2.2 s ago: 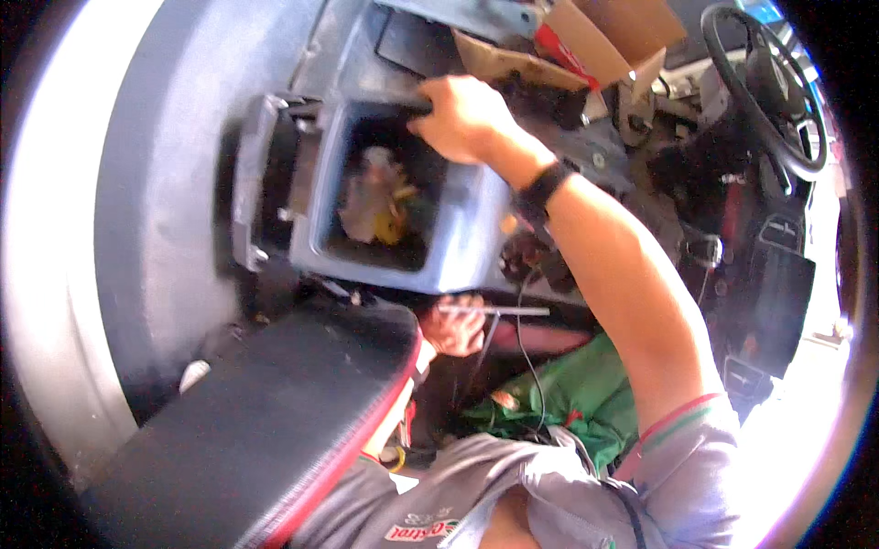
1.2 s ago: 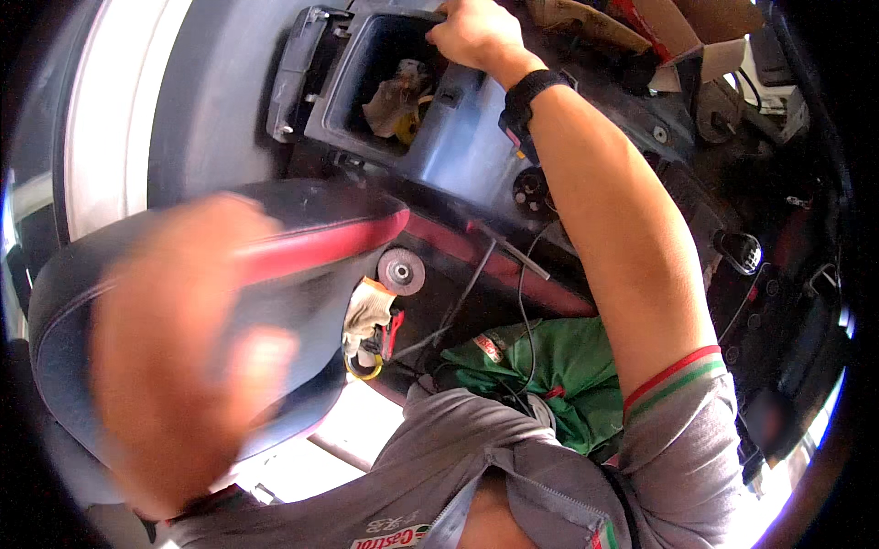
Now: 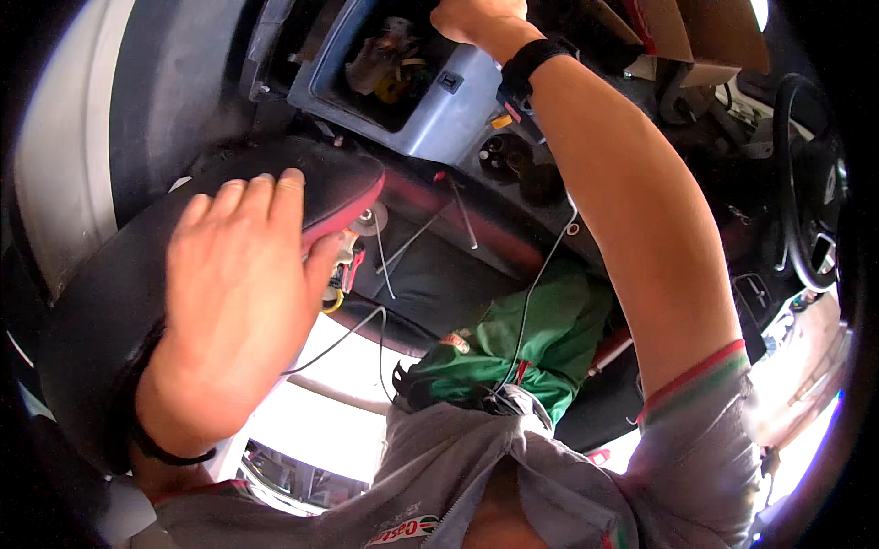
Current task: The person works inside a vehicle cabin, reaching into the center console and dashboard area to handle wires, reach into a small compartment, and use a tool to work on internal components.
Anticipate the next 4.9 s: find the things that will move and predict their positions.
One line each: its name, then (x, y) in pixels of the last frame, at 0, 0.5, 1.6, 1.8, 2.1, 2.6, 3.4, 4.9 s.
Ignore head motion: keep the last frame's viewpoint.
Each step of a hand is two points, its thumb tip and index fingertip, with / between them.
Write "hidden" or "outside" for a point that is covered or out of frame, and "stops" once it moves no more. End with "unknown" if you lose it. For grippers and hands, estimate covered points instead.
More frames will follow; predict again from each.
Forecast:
gray plastic console end panel: (266, 47) (266, 47) (306, 8) (308, 7) outside outside outside (334, 4)
left hand: (316, 239)/(289, 175) (351, 257)/(311, 194) outside outside outside outside outside outside
right hand: (456, 8)/(465, 8) (454, 19)/(470, 14) (449, 37)/(453, 10) (451, 39)/(458, 9) (454, 39)/(459, 7) (459, 40)/(466, 4) stops

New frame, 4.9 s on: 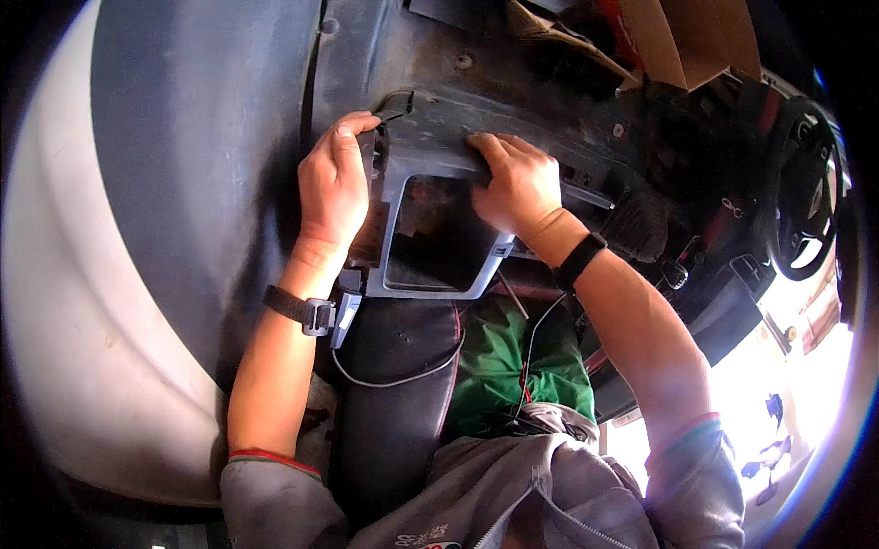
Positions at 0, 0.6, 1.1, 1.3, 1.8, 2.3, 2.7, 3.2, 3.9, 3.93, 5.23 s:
gray plastic console end panel: (365, 206) (370, 215) (350, 208) (346, 214) (356, 203) (355, 209) (356, 213) (354, 226) (361, 189) (365, 192) (361, 216)
left hand: (343, 124)/(372, 122) (351, 124)/(388, 118) (271, 162)/(296, 134) (327, 118)/(359, 101) (344, 100)/(377, 96) (307, 156)/(336, 141) (320, 200)/(338, 181) (358, 121)/(353, 111) (398, 193)/(338, 156) (395, 197)/(336, 162) (370, 258)/(356, 232)
right hand: (485, 178)/(479, 140) (483, 179)/(485, 146) (470, 166)/(472, 134) (463, 168)/(469, 138) (468, 178)/(473, 145) (472, 169)/(477, 137) (476, 170)/(479, 137) (469, 170)/(475, 137) (473, 176)/(479, 141) (472, 178)/(477, 142) (457, 180)/(461, 148)

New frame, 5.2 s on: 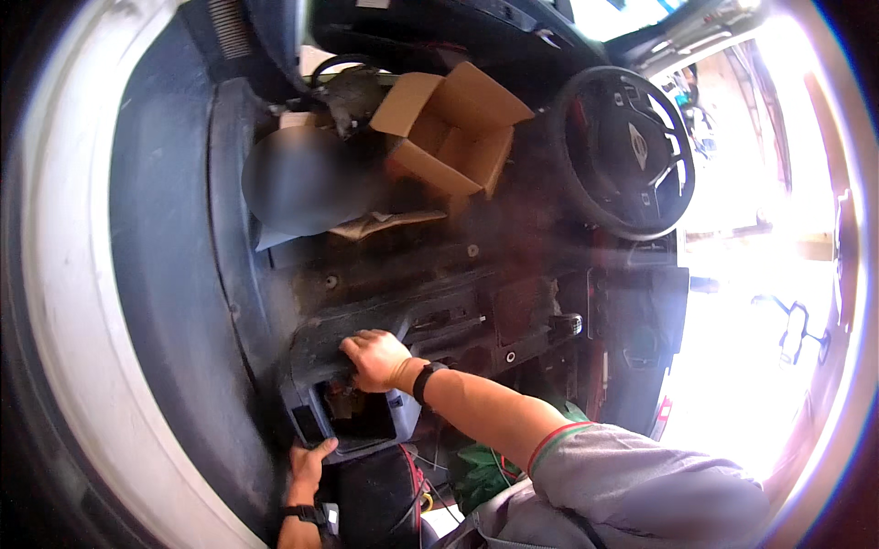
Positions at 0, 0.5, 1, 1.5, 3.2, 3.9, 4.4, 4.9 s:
left hand: (334, 444)/(321, 430) (339, 440)/(320, 451) (406, 398)/(389, 406) (408, 370)/(376, 379) (414, 360)/(396, 374) (419, 357)/(397, 356) (408, 370)/(391, 385) (415, 382)/(394, 399)
right hand: (359, 372)/(350, 350) (358, 361)/(351, 345) (353, 354)/(346, 333) (357, 354)/(347, 331) (226, 389)/(232, 389) (302, 459)/(298, 462) (237, 398)/(247, 391) (392, 362)/(382, 343)

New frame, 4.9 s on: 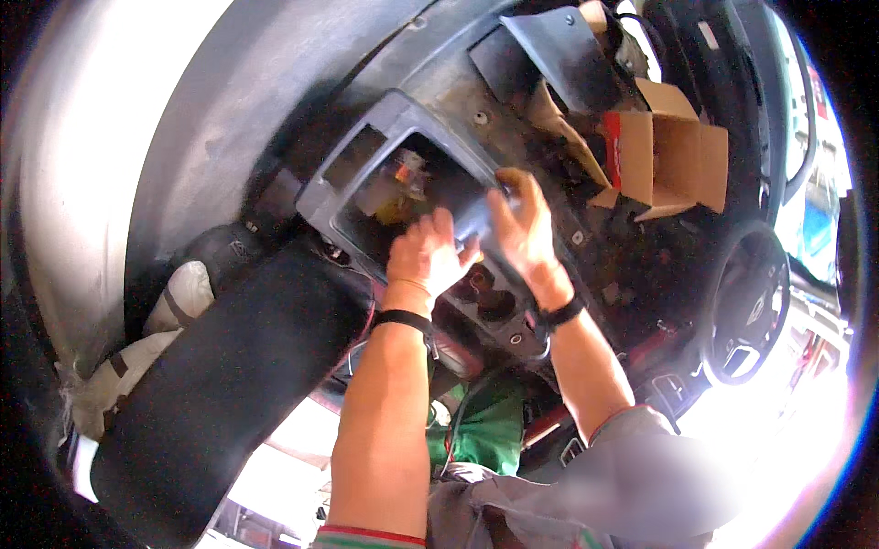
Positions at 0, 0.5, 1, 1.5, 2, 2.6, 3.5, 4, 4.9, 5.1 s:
left hand: (474, 237)/(441, 228) (453, 216)/(420, 204) (454, 201)/(417, 182) (470, 184)/(433, 155) (442, 165)/(411, 151) (429, 142)/(397, 122) (414, 100)/(382, 82) (426, 161)/(393, 140) (417, 175)/(386, 161) (423, 185)/(395, 170)
right hand: (497, 194)/(506, 174) (523, 329)/(519, 323) (589, 373)/(587, 368) (539, 447)/(539, 440) (493, 471)/(495, 464) (401, 442)/(402, 435) (353, 373)/(356, 369) (320, 398)/(317, 389) (334, 416)/(331, 407) (326, 414)/(324, 403)

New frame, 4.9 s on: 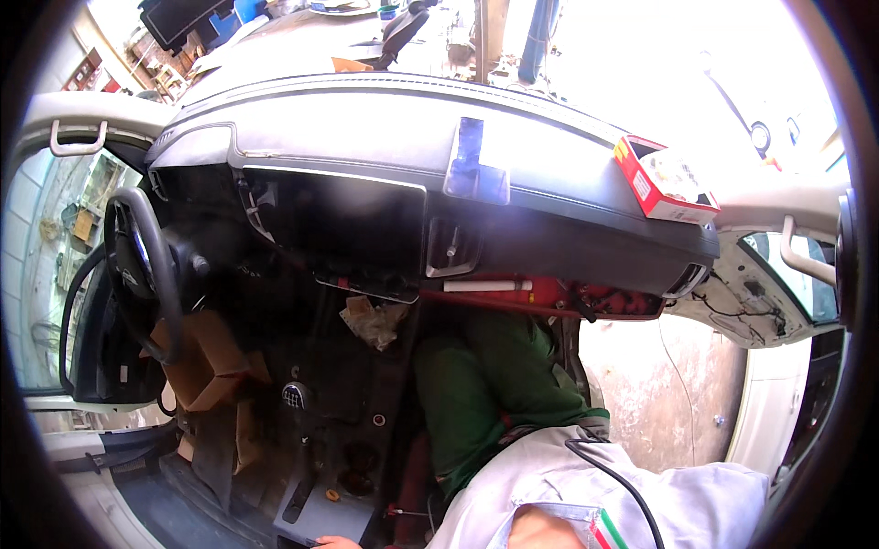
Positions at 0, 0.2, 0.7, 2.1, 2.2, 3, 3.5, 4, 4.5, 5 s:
left hand: (307, 537)/outside (311, 532)/(313, 544) (304, 530)/(306, 539) (301, 536)/(310, 544) (300, 534)/(309, 542) (294, 532)/(296, 523) (294, 526)/(298, 534) (294, 530)/(305, 534) (279, 529)/(291, 532) (298, 527)/(305, 541)
right hand: (608, 471)/(605, 467) (610, 474)/(606, 470) (577, 341)/(571, 328) (460, 365)/(458, 368) (459, 366)/(456, 370) (457, 367)/(455, 373) (452, 369)/(453, 374) (453, 370)/(452, 374) (448, 371)/(446, 375) (454, 365)/(458, 370)

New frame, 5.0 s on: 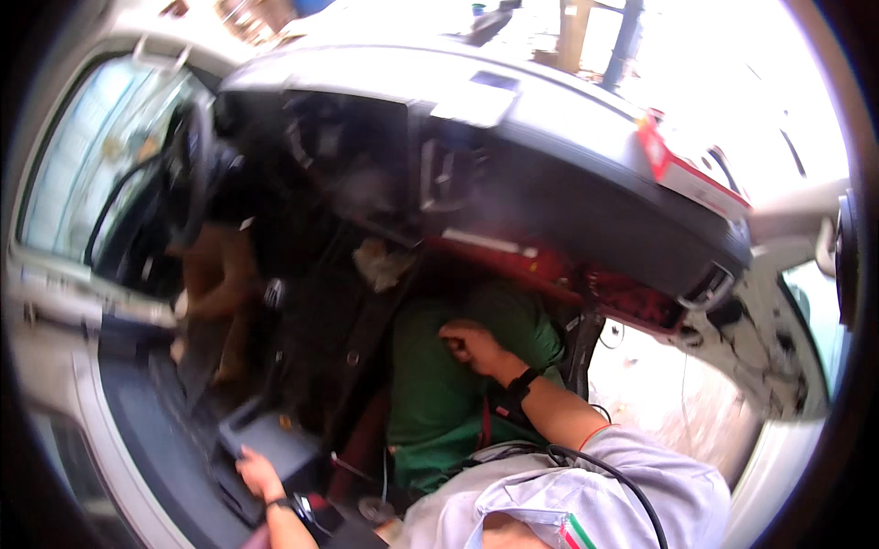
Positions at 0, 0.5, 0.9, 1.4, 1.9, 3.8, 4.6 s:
right hand: (446, 328)/(449, 334) (460, 318)/(460, 324) (458, 318)/(458, 324) (460, 318)/(460, 323) (460, 318)/(461, 322) (504, 265)/(510, 255) (502, 264)/(506, 259)

